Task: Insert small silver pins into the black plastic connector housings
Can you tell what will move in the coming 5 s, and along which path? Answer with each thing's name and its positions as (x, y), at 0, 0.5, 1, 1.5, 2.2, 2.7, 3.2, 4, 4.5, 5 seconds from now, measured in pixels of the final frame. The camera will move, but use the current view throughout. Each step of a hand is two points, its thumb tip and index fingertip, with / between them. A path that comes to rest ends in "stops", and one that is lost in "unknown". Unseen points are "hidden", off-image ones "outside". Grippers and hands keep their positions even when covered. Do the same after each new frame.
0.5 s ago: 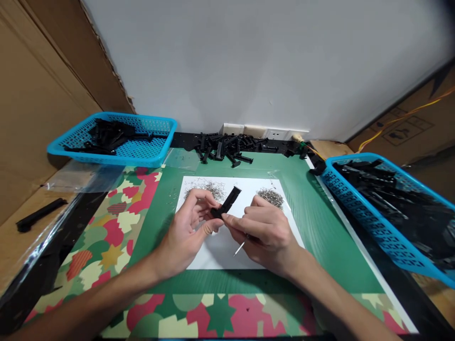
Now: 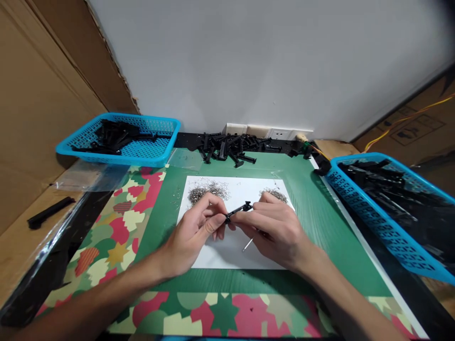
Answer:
black plastic connector housing: (238, 210) (231, 217) (234, 218) (230, 221) (236, 213) (384, 186) hidden hidden hidden hidden
black plastic connector housing: hidden hidden hidden hidden hidden hidden hidden (267, 191) (245, 249) (248, 237)
thin metal push rod: (248, 244) (246, 210) (243, 207) (240, 204) hidden hidden hidden hidden hidden hidden
left hand: (224, 215)/(226, 213) (225, 223)/(231, 215) (226, 226)/(230, 223) (225, 226)/(233, 222) (222, 220)/(228, 212) (226, 230)/(239, 221) (215, 242)/(236, 256) (234, 230)/(233, 199) (247, 257)/(245, 251) (250, 256)/(253, 256)
right hand: (243, 217)/(236, 221) (245, 215)/(240, 219) (240, 204)/(241, 211) (234, 210)/(233, 221) (252, 207)/(241, 207) (353, 182)/(349, 185) unknown

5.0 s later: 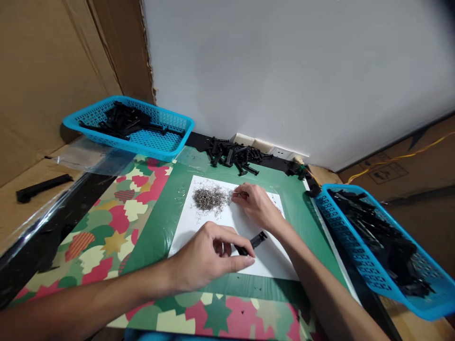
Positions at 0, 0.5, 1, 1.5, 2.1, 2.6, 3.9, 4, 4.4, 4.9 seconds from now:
black plastic connector housing: (253, 242) (226, 195) (235, 205) (237, 199) (236, 205) (237, 206) (238, 217) (238, 219) (234, 223) (233, 222)
thin metal push rod: hidden hidden hidden hidden (256, 236) (251, 233) hidden hidden hidden (247, 206)
left hand: (255, 260)/(256, 260) (231, 209)/(232, 210) (234, 216)/(232, 223) (230, 212)/(233, 214) (232, 221)/(224, 197) (233, 220)/(225, 201) (224, 223)/(234, 218) (224, 224)/(233, 220) (224, 226)/(232, 224) (224, 226)/(229, 230)
right hand: (236, 196)/(234, 200) (251, 202)/(251, 206) (240, 217)/(238, 220) (249, 218)/(246, 221) (248, 224)/(242, 226) (246, 224)/(236, 225) (260, 209)/(246, 207) (258, 208)/(250, 208) (242, 210)/(242, 217) (242, 213)/(240, 223)

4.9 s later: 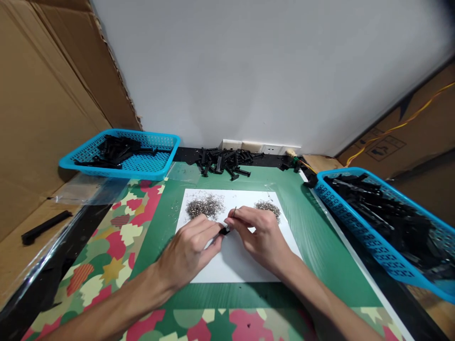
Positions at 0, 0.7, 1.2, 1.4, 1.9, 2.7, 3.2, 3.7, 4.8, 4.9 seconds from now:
black plastic connector housing: (225, 230) (238, 232) (357, 185) hidden hidden hidden hidden hidden hidden hidden
black plastic connector housing: (243, 173) (243, 173) (243, 173) (243, 173) (257, 170) (211, 217) (219, 240) (223, 233) (189, 208) (191, 205)
left hand: (217, 235)/(223, 238) (221, 237)/(231, 228) (217, 245)/(233, 244) (217, 245)/(233, 246) (219, 233)/(229, 235) (212, 211)/(218, 220) (224, 223)/(228, 235) (230, 231)/(229, 231) (205, 206)/(203, 200) (210, 210)/(206, 199)
right hand: (231, 219)/(231, 230) (257, 229)/(249, 233) (344, 178)/(338, 179) (275, 175)/(273, 176) (265, 175)/(267, 177) (250, 194)/(246, 197) (240, 193)/(237, 197) (245, 199)/(245, 206) (227, 236)/(225, 238) (227, 242)/(224, 243)

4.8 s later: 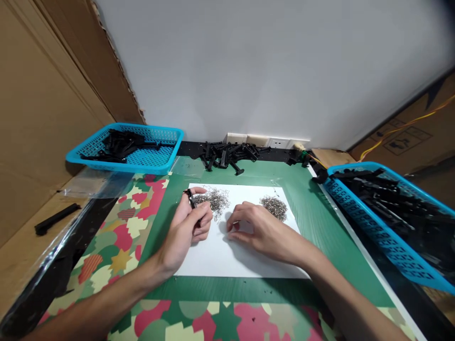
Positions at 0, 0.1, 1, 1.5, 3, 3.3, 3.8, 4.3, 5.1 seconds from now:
black plastic connector housing: (193, 203) (195, 200) (215, 194) (222, 207) (219, 205) (225, 206) (228, 208) (227, 211) (231, 218)
thin metal push rod: hidden hidden hidden hidden (257, 237) (246, 244) (243, 245) (245, 245) (253, 235)
left hand: (210, 201)/(207, 194) (214, 205)/(210, 194) (219, 204)/(217, 216) (227, 214)/(226, 221) (215, 204)/(226, 216) (219, 211)/(229, 215) (221, 216)/(233, 218) (221, 217)/(234, 216) (229, 227)/(227, 213)
right hand: (232, 231)/(230, 233) (231, 236)/(228, 237) (236, 235)/(233, 245) (232, 216)/(234, 208) (235, 223)/(237, 234) (231, 226)/(227, 238) (227, 230)/(226, 240) (223, 236)/(228, 247) (246, 216)/(232, 221)

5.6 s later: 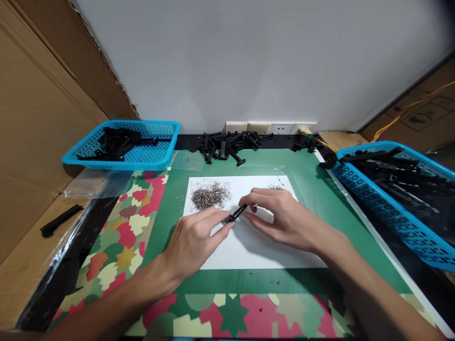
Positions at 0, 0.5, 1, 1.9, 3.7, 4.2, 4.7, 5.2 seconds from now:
thin metal push rod: (254, 240) (252, 253) (240, 282) (238, 211) hidden hidden (241, 217) (241, 215)
right hand: (249, 213)/(241, 211) (241, 213)/(236, 217) (259, 285)/(258, 292) (238, 200)/(242, 210) unknown

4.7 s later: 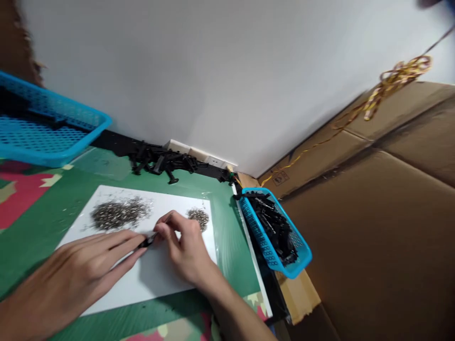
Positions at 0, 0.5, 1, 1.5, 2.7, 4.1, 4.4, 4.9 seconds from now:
black plastic connector housing: (148, 241) (150, 239) (147, 240) (161, 249) (264, 195) hidden hidden hidden
black plastic connector housing: hidden hidden hidden hidden hidden (97, 239) (133, 207) (109, 201)
left hand: (135, 251)/(151, 237) (140, 247)/(146, 243) (139, 248)/(140, 248) (132, 246)/(151, 240) (135, 261)/(150, 261) (117, 205)/(137, 221) (125, 215)/(110, 243) (112, 194)/(133, 186)
right hand: (160, 223)/(157, 232) (159, 222)/(156, 234) (156, 227)/(153, 239) (163, 242)/(158, 242) (261, 194)/(261, 192) (179, 216)/(175, 220) (183, 219)/(181, 223) (145, 242)/(135, 242)

